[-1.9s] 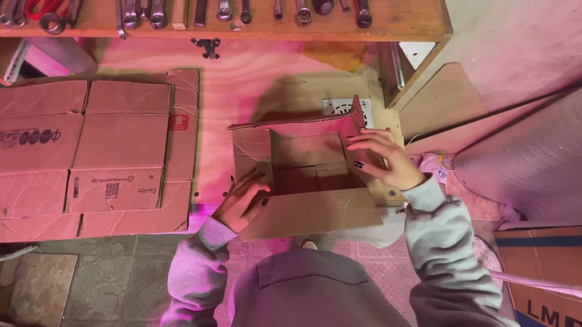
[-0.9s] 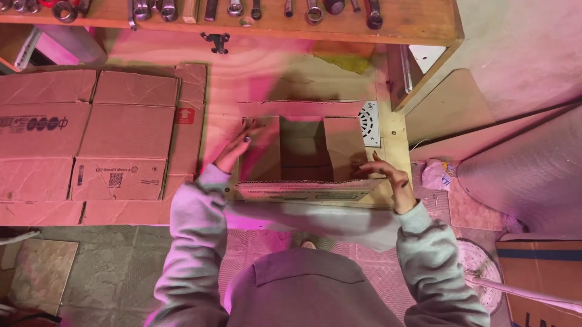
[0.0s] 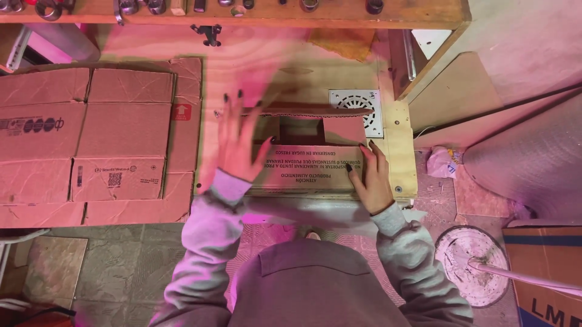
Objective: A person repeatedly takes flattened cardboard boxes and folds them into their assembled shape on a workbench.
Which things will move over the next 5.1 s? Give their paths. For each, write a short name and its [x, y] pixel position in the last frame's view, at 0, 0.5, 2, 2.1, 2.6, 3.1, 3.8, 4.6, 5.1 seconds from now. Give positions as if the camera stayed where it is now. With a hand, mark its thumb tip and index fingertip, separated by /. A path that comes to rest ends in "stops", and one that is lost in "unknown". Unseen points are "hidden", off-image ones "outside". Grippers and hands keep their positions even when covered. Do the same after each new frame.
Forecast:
small cardboard box with printed warning text: [306, 153] [303, 150] [304, 150] [304, 151] [300, 150] [302, 149] [306, 146] [277, 149] [270, 149]
left hand: [273, 139]/[259, 107] [303, 138]/[309, 131] [303, 115]/[314, 112] [299, 113]/[312, 108] [288, 114]/[305, 104] [297, 135]/[304, 129] [265, 175]/[228, 168] [267, 151]/[273, 123] [254, 124]/[259, 111]
right hand: [349, 169]/[360, 146] [340, 148]/[346, 140] [322, 136]/[323, 133] [323, 137]/[324, 132] [330, 134]/[342, 127] [326, 135]/[331, 121] [346, 128]/[359, 109] [331, 193]/[326, 178] [325, 178]/[327, 148]

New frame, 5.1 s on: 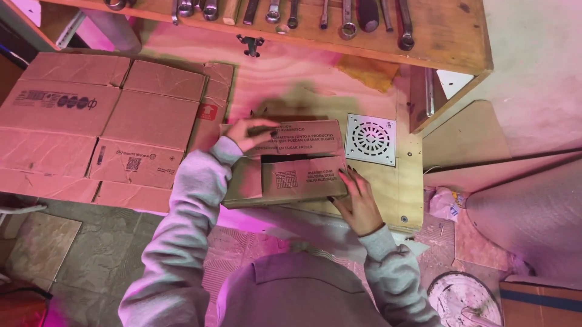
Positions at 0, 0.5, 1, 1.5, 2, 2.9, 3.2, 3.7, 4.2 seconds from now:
left hand: [273, 135]/[279, 125] [248, 180]/[244, 156] [256, 184]/[245, 155] [252, 186]/[250, 147] [303, 224]/[305, 179] [306, 208]/[293, 181] [303, 201]/[293, 177] [304, 197]/[295, 174] [306, 203]/[296, 182]
right hand: [332, 198]/[338, 170] [327, 200]/[339, 172] [321, 208]/[339, 182] [337, 220]/[342, 196] [335, 191]/[330, 183] [309, 199]/[300, 191] [306, 195]/[295, 186] [313, 181]/[308, 173] [341, 163]/[335, 147]

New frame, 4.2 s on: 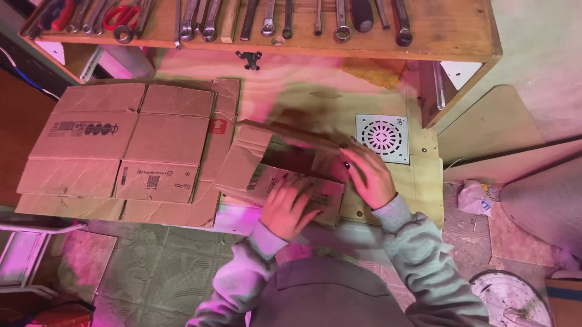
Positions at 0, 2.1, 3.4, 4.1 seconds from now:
left hand: [317, 208]/[306, 187] [303, 203]/[296, 171] [295, 188]/[288, 177] [239, 143]/[229, 136]
right hand: [350, 165]/[341, 150] [323, 178]/[311, 162] [311, 216]/[307, 194] [321, 207]/[334, 175]

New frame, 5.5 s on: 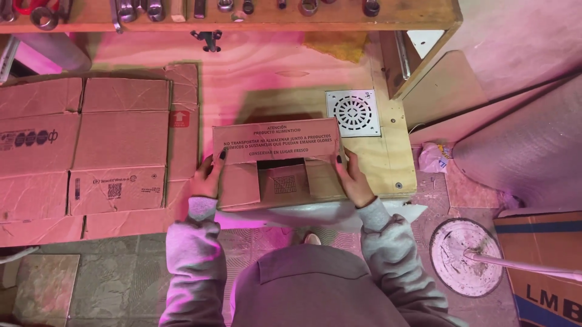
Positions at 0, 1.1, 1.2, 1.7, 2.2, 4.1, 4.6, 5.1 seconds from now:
small cardboard box with printed warning text: [279, 163] [282, 165] [282, 165] [281, 165] [286, 174] [389, 172] [389, 172] hidden
right hand: [335, 157]/[341, 146] [339, 150]/[345, 155] [336, 152]/[344, 155] [335, 153]/[342, 156] [350, 156]/[343, 156] [385, 197]/[381, 209] [383, 256]/[385, 259] unknown

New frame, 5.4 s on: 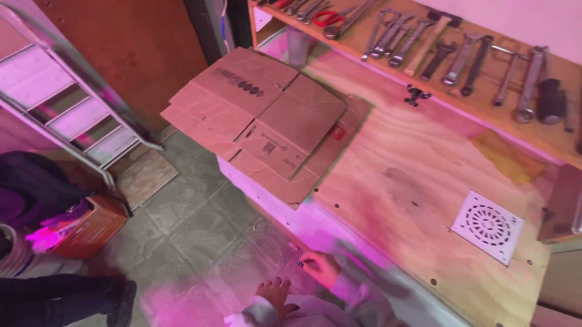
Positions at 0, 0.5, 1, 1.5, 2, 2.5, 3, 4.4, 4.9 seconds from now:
larger cardboard box with round logos and QR code: [259, 111] [256, 113] [256, 112] [284, 114] [303, 147] [363, 186] [440, 214] [488, 199] [471, 186]
left hand: [300, 310]/[287, 282] [273, 292]/[260, 269] [270, 289]/[257, 268] [252, 236]/[234, 211] [231, 194]/[215, 161] [257, 204]/[272, 170] [319, 164]/[323, 149] [414, 207]/[454, 176] [398, 186]/[423, 177]
right hand: [304, 263]/[300, 259] [269, 174]/[280, 149] [293, 157]/[295, 147] [369, 168]/[370, 153] [386, 210]/[377, 196] [506, 276]/[513, 264] outside outside outside/[574, 236]

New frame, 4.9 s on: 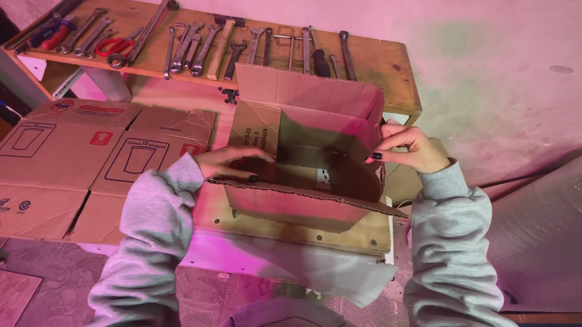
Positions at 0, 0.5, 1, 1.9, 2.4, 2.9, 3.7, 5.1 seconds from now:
larger cardboard box with round logos and QR code: [307, 154] [304, 159] [309, 154] [306, 158] [298, 154] [288, 153] [325, 161] [311, 203]
left hand: [254, 181]/[270, 164] [259, 196]/[274, 178] [249, 201]/[266, 183] [250, 168]/[224, 138] [245, 159]/[238, 137] [231, 157]/[228, 137] [276, 156]/[268, 137] [278, 203]/[268, 182]
right hand: [375, 157]/[370, 160] [341, 167]/[342, 141] [369, 137]/[356, 103] [396, 184]/[386, 170] [351, 212]/[341, 215] [347, 218]/[342, 227] [378, 228]/[385, 215] [360, 181]/[362, 191]

